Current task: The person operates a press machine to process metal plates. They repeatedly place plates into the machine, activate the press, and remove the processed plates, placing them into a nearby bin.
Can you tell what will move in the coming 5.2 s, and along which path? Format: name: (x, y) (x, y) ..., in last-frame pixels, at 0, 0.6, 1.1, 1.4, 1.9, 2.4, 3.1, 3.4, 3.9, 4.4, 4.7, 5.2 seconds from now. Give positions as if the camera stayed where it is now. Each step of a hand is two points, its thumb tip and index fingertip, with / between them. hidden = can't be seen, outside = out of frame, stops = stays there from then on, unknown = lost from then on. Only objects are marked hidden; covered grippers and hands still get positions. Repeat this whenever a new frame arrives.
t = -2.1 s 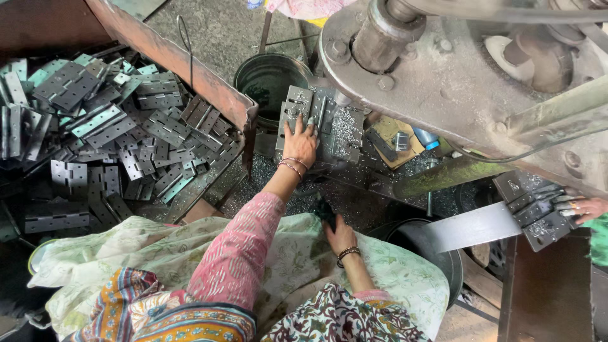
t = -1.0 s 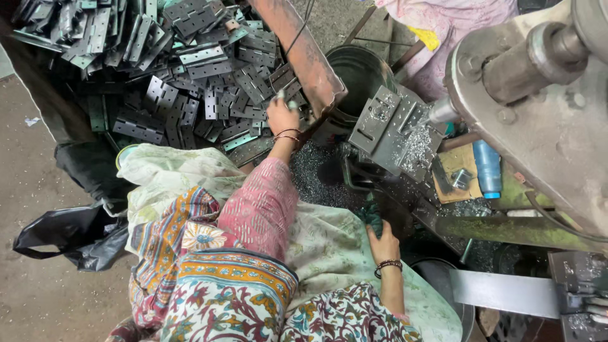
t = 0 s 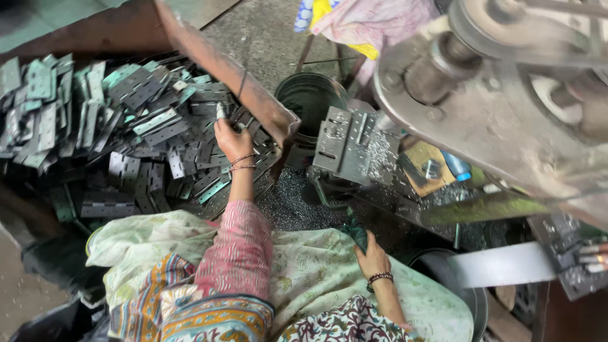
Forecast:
steel hinge with holes: (362, 129) (362, 129) (362, 129) (361, 121) (361, 115) (361, 110) (363, 109) (363, 108) (364, 104) (339, 100) hidden hidden
steel hinge with holes: (231, 119) (353, 157) (352, 153) (354, 150) (352, 144) (352, 144) (354, 140) (355, 138) (357, 134) (359, 126) (361, 125) (356, 132)
lever handle wrapped in dark green cloth: (355, 231) (352, 222) (351, 223) (354, 223) (345, 231) (347, 225) (342, 233) (353, 225) (344, 234) (351, 233) (344, 235) (352, 225)
left hand: (240, 126)/(228, 119) (356, 188)/(364, 179) (350, 173)/(344, 161) (345, 166)/(344, 162) (352, 157)/(348, 145) (351, 163)/(347, 153) (346, 159)/(346, 152) (348, 151)/(348, 144) (352, 148)/(351, 141) (351, 140)/(351, 135) (351, 141)/(353, 135) (346, 148)/(349, 136)
right hand: (356, 247)/(368, 230) (350, 242)/(363, 227) (349, 242)/(363, 229) (350, 240)/(365, 236) (341, 235)/(352, 230) (346, 239)/(357, 230) (339, 248)/(352, 234) (350, 242)/(365, 229) (339, 250)/(351, 237) (348, 248)/(362, 235) (339, 251)/(353, 237) (350, 244)/(362, 229)

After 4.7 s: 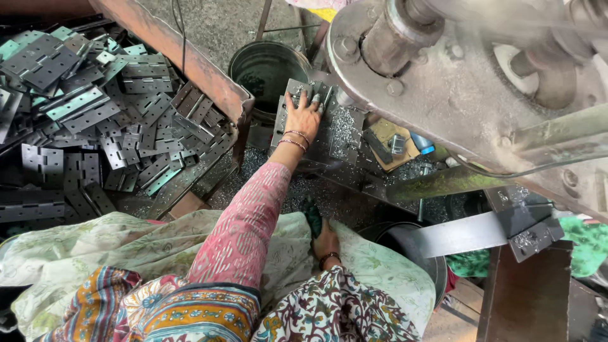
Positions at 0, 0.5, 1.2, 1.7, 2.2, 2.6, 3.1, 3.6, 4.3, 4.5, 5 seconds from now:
steel hinge with holes: (324, 100) (318, 107) (307, 144) (338, 139) (315, 136) (322, 126) (319, 123) (320, 122) (319, 109) (319, 111) (322, 115)
lever handle wrapped in dark green cloth: (313, 216) (319, 206) (321, 202) (327, 208) (322, 188) (323, 203) (324, 203) (314, 214) (313, 210) (313, 210) (321, 201)
left hand: (314, 117)/(316, 111) (310, 125)/(312, 113) (304, 159)/(307, 145) (301, 146)/(306, 125) (312, 153)/(308, 145) (318, 141)/(313, 134) (315, 146)/(311, 142) (322, 143)/(311, 134) (313, 135)/(311, 124) (314, 135)/(313, 122) (313, 136)/(310, 127)
right hand: (309, 231)/(321, 217) (318, 225)/(330, 209) (321, 214)/(334, 199) (348, 161)/(355, 157) (318, 194)/(328, 171) (322, 222)/(335, 201) (321, 219)/(336, 199) (311, 229)/(321, 211) (311, 223)/(325, 206) (313, 225)/(327, 206) (320, 219)/(334, 198)

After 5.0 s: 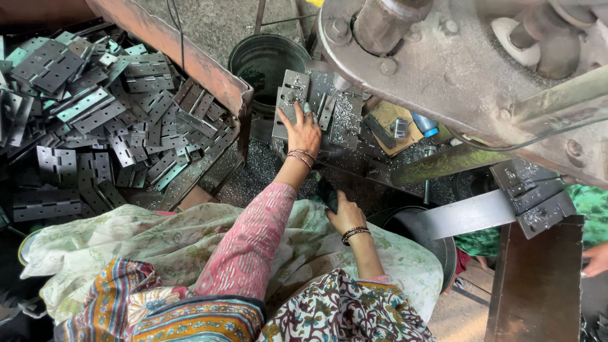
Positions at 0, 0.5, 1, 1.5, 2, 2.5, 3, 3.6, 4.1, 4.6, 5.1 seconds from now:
steel hinge with holes: (322, 109) (318, 114) (322, 112) (321, 111) (318, 147) (328, 150) (327, 162) (327, 164) (334, 169) (340, 169) (319, 130)
lever handle wrapped in dark green cloth: (327, 194) (327, 191) (324, 201) (326, 200) (348, 202) (394, 214) stops
left hand: (315, 131)/(311, 122) (314, 136)/(307, 130) (317, 131)/(311, 125) (315, 135)/(311, 127) (303, 168)/(304, 154) (308, 167)/(310, 156) (309, 167)/(312, 155) (307, 167)/(311, 149) (313, 173)/(317, 159) (319, 172)/(321, 160) (314, 144)/(319, 137)
right hand: (327, 212)/(340, 191) (329, 206)/(340, 192) (326, 219)/(338, 199) (326, 218)/(338, 198) (325, 198)/(335, 185) (324, 178)/(334, 162) (332, 167)/(342, 161) (334, 170)/(344, 167) (338, 174)/(346, 172) (342, 171)/(350, 171) (353, 189)/(359, 172)

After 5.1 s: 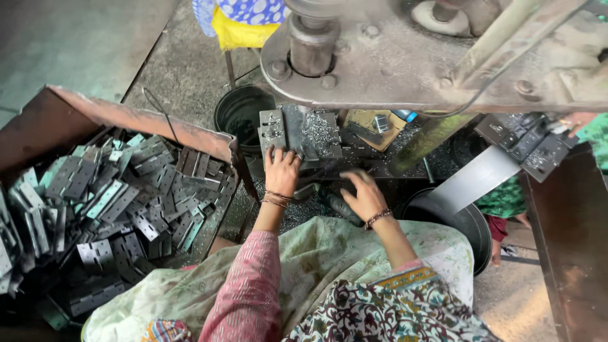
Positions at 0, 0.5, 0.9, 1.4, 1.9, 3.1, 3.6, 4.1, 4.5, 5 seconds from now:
steel hinge with holes: (294, 149) (292, 145) (287, 132) (290, 131) (286, 127) (291, 119) stops
lever handle wrapped in dark green cloth: (339, 205) (313, 199) (312, 207) (314, 214) (312, 223) (316, 219) (311, 227) (309, 226) (301, 222) (303, 214)
left hand: (295, 162)/(298, 154) (297, 161)/(289, 158) (292, 152)/(289, 151) (291, 151)/(289, 147) (293, 148)/(289, 146) (378, 292)/(393, 264) outside/(396, 320) outside/(365, 319) (254, 195)/(252, 189) (195, 173)/(191, 165)
right hand: (342, 191)/(342, 174) (327, 216)/(331, 194) (332, 232)/(340, 214) (334, 233)/(340, 220) (330, 236)/(336, 222) (333, 232)/(339, 216) (332, 234)/(342, 213) (335, 228)/(345, 210) (340, 222)/(347, 204) (345, 221)/(350, 201)

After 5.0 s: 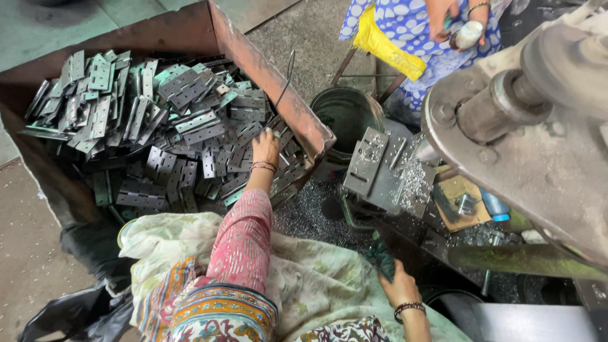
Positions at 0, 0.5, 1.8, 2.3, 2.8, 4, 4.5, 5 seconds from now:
steel hinge with holes: (397, 154) (397, 154) (397, 154) (397, 154) (400, 147) (406, 142) (403, 141) (403, 137)
steel hinge with holes: hidden (279, 132) (385, 188) (378, 186) (387, 171) (388, 171) (389, 164) (391, 160)
lever handle wrapped in dark green cloth: (382, 259) (382, 259) (374, 254) (375, 253) (367, 257) (366, 259) (361, 258) (367, 261)
left hand: (275, 144)/(276, 134) (287, 148)/(285, 144) (384, 204)/(386, 195) (372, 208)/(372, 190) (377, 192)/(376, 182) (381, 190)/(377, 180) (382, 184)/(379, 176) (384, 174)/(383, 164)
right hand: (381, 274)/(395, 260) (380, 277)/(395, 263) (371, 273)/(386, 259) (369, 271)/(386, 259) (363, 275)/(377, 264) (364, 272)/(378, 259) (359, 272)/(369, 261) (363, 277)/(380, 262)

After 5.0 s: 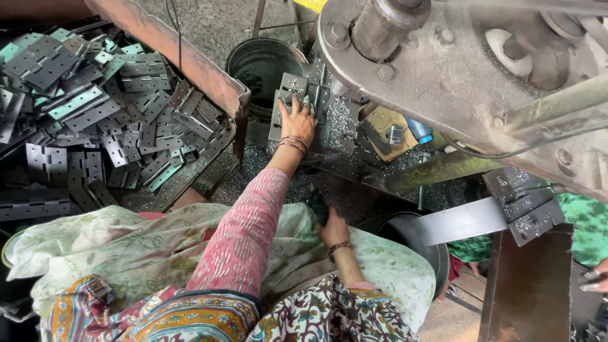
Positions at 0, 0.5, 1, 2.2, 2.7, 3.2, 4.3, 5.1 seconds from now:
steel hinge with holes: (321, 74) (276, 77) hidden hidden hidden hidden hidden hidden
steel hinge with holes: (316, 102) (316, 98) (317, 100) (318, 95) (310, 130) (322, 141) (314, 116) (313, 107)
left hand: (313, 118)/(310, 108) (312, 125)/(309, 113) (309, 133)/(308, 120) (311, 119)/(312, 103) (299, 152)/(300, 139) (305, 144)/(301, 137) (314, 137)/(306, 134) (307, 130)/(303, 123)
right hand: (317, 223)/(330, 204) (317, 217)/(330, 200) (317, 219)/(320, 209) (316, 222)/(327, 206) (319, 216)/(330, 201) (331, 181)/(336, 174) (319, 213)/(331, 195) (319, 218)/(328, 201)

